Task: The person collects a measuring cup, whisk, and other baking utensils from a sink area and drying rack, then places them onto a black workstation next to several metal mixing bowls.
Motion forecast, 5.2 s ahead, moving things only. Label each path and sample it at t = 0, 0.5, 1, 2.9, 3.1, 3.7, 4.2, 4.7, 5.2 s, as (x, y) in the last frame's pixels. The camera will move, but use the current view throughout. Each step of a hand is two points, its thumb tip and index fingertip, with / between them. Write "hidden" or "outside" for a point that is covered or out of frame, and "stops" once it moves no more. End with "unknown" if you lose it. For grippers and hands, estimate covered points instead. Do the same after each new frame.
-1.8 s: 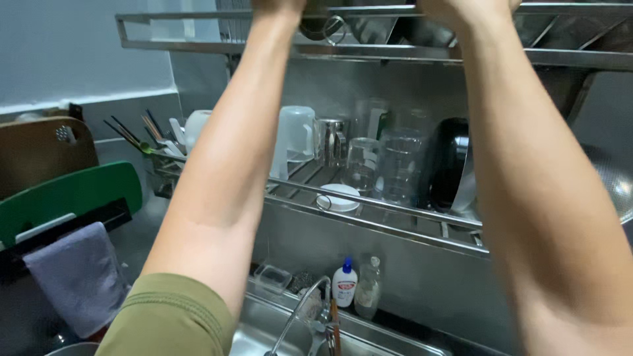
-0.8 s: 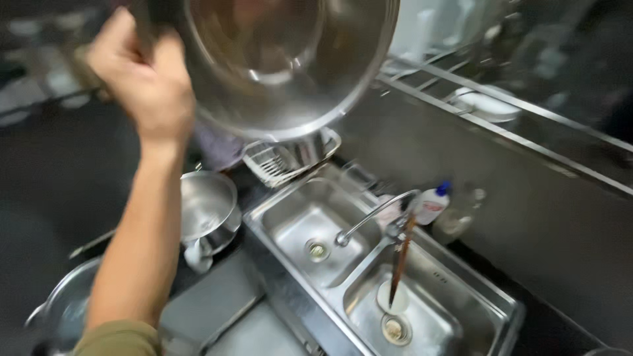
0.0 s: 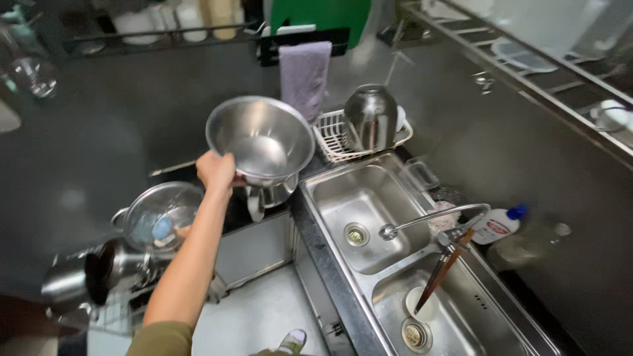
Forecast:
large steel mixing bowl: (260, 138) (213, 145) stops
small deep steel bowl: hidden hidden hidden hidden hidden hidden (291, 155) (236, 150) (244, 148)
two-handled steel pot: (163, 216) (163, 216) (163, 216) (163, 216) (163, 216) (163, 216) (163, 216) (163, 216) (148, 231)
pair of wooden-handled silicone spatulas: (173, 231) (173, 231) (173, 231) (173, 231) (173, 231) (173, 231) (173, 231) (173, 231) (173, 248)

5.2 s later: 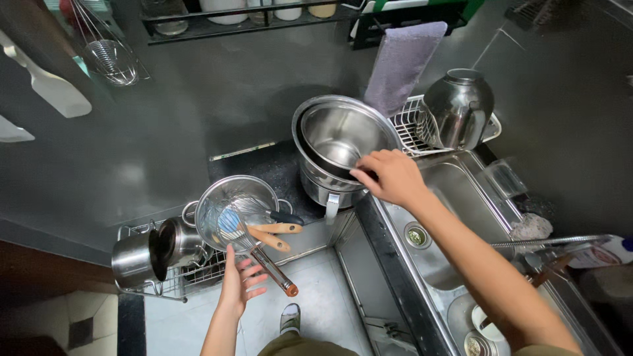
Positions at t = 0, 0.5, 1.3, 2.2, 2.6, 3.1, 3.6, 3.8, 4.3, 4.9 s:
large steel mixing bowl: (346, 144) (346, 144) (346, 141) (414, 289) outside hidden hidden hidden hidden hidden
small deep steel bowl: (344, 139) (346, 143) (347, 139) (419, 284) outside hidden hidden hidden hidden hidden
two-handled steel pot: (237, 213) (237, 214) (238, 216) (264, 241) (379, 344) outside hidden hidden hidden hidden
large steel whisk with copper tip: (257, 252) (257, 251) (258, 256) (264, 285) outside outside outside outside hidden hidden
black-handled whisk: (269, 214) (267, 218) (270, 215) (297, 257) outside outside hidden hidden hidden hidden
pair of wooden-handled silicone spatulas: (259, 230) (259, 231) (258, 234) (276, 268) outside outside hidden hidden hidden hidden
left hand: (228, 248)/(252, 259) (231, 246)/(251, 260) (241, 250)/(258, 258) (259, 285)/(274, 279) outside outside unknown
right hand: (353, 174)/(360, 170) (371, 163)/(374, 164) (360, 191)/(339, 193) outside outside unknown

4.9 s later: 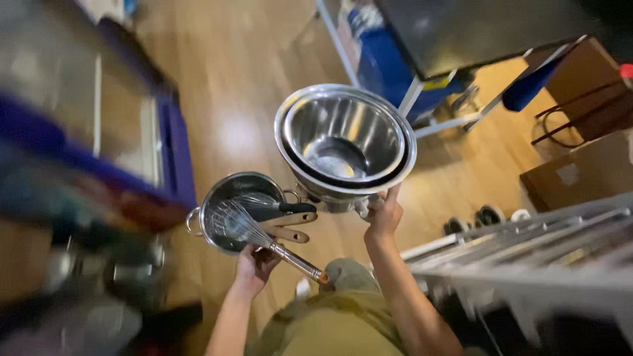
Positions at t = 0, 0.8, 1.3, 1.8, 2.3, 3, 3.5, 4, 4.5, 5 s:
large steel mixing bowl: (345, 140) outside outside outside outside outside outside outside outside outside
small deep steel bowl: (343, 136) outside outside outside outside outside outside outside outside outside
tall steel mixer bowl with handle: (336, 201) outside outside outside outside stops
two-handled steel pot: (243, 213) outside outside outside outside stops
large steel whisk with copper tip: (272, 245) outside outside outside outside stops
black-handled whisk: (277, 206) outside outside outside outside outside stops
pair of wooden-handled silicone spatulas: (275, 226) outside outside outside outside stops
left hand: (259, 242)/(271, 241) outside outside outside outside outside outside outside outside outside
right hand: (398, 182)/(378, 204) outside outside outside outside outside outside outside outside outside

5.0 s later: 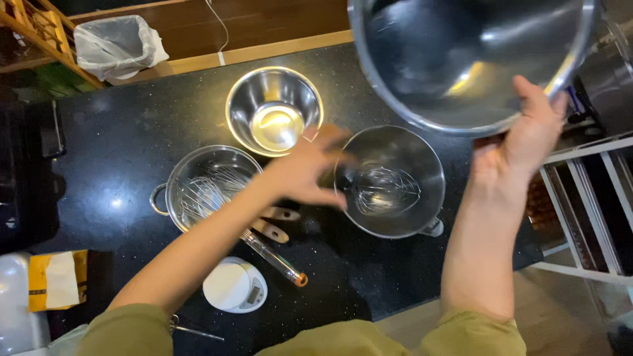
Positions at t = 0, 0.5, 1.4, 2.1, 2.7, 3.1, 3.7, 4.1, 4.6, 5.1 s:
large steel mixing bowl: (471, 54) (582, 103) hidden (284, 143) (109, 291) (118, 291) (75, 211) (85, 191) (80, 180) (80, 180)
tall steel mixer bowl with handle: (389, 182) (385, 120) (356, 79) stops
wire mixer whisk attachment: (384, 190) (379, 133) (360, 88) (8, 327) outside outside outside outside stops
left hand: (345, 206)/(356, 164) (359, 172)/(340, 138) (376, 80)/(371, 77) (31, 351)/outside outside outside outside outside (120, 302)/(80, 307) (188, 295)/(167, 287)
right hand: (516, 84)/(538, 77) (600, 180)/outside unknown

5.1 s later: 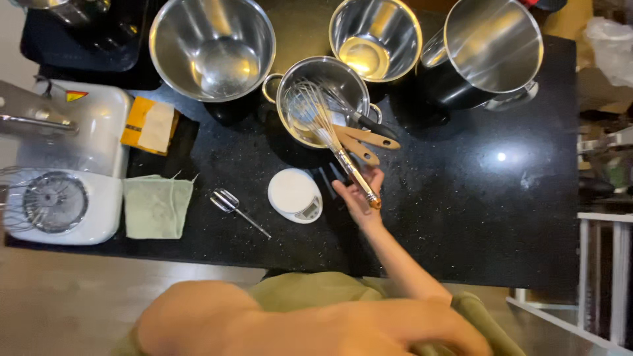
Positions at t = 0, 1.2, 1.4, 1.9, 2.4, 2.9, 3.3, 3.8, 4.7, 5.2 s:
two-handled steel pot: (322, 102) (322, 102) (322, 102) (322, 102) (322, 102) (322, 102) (322, 102) (322, 102) (335, 127) (357, 149)
large steel whisk with copper tip: (336, 148) (295, 170) (268, 180) (182, 157) (186, 156) (177, 100) (186, 102) stops
black-handled whisk: (356, 117) (337, 167) (332, 179) (263, 148) (266, 155) (250, 142) (178, 121) (200, 132) (355, 132) (392, 142)
pair of wooden-handled silicone spatulas: (351, 138) (311, 162) (280, 179) (180, 151) (174, 139) (168, 132) stops
white digital kitchen scale: (295, 195) (295, 195) (295, 195) (295, 195) (295, 195) (295, 195) (295, 195) (295, 195) (338, 204) (340, 230)
left hand: (303, 165)/(288, 152) (335, 195)/(326, 190) (300, 214)/(288, 202) (196, 148)/(200, 159) (187, 154)/(195, 164) (193, 119)/(185, 124) (189, 160)/(190, 163) (220, 182)/(215, 182) (346, 225)/(321, 185) (250, 220)/(237, 224)
right hand: (333, 186)/(363, 170) (329, 204)/(325, 200) (311, 222)/(307, 203) (270, 188)/(268, 186) (284, 182)/(279, 179) (264, 168)/(262, 164) (192, 138)/(190, 125) (220, 150)/(215, 128) (356, 158)/(364, 161) (381, 185)/(387, 188)

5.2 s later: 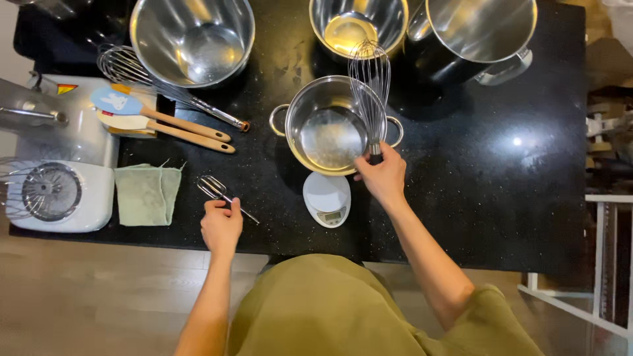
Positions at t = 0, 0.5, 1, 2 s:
two-handled steel pot: (335, 126) (325, 175) (326, 177) (334, 182)
black-handled whisk: (372, 117) (369, 168) (357, 167) (425, 199)
metal hand mixer beater: (226, 198) (232, 192) (241, 210) (399, 232)
left hand: (237, 203)/(224, 207) (239, 208)/(239, 205) (247, 218)/(249, 220) (395, 237)/(389, 234)
right hand: (357, 160)/(364, 163) (350, 208)/(356, 212) (354, 205)/(367, 211) (418, 230)/(426, 225)

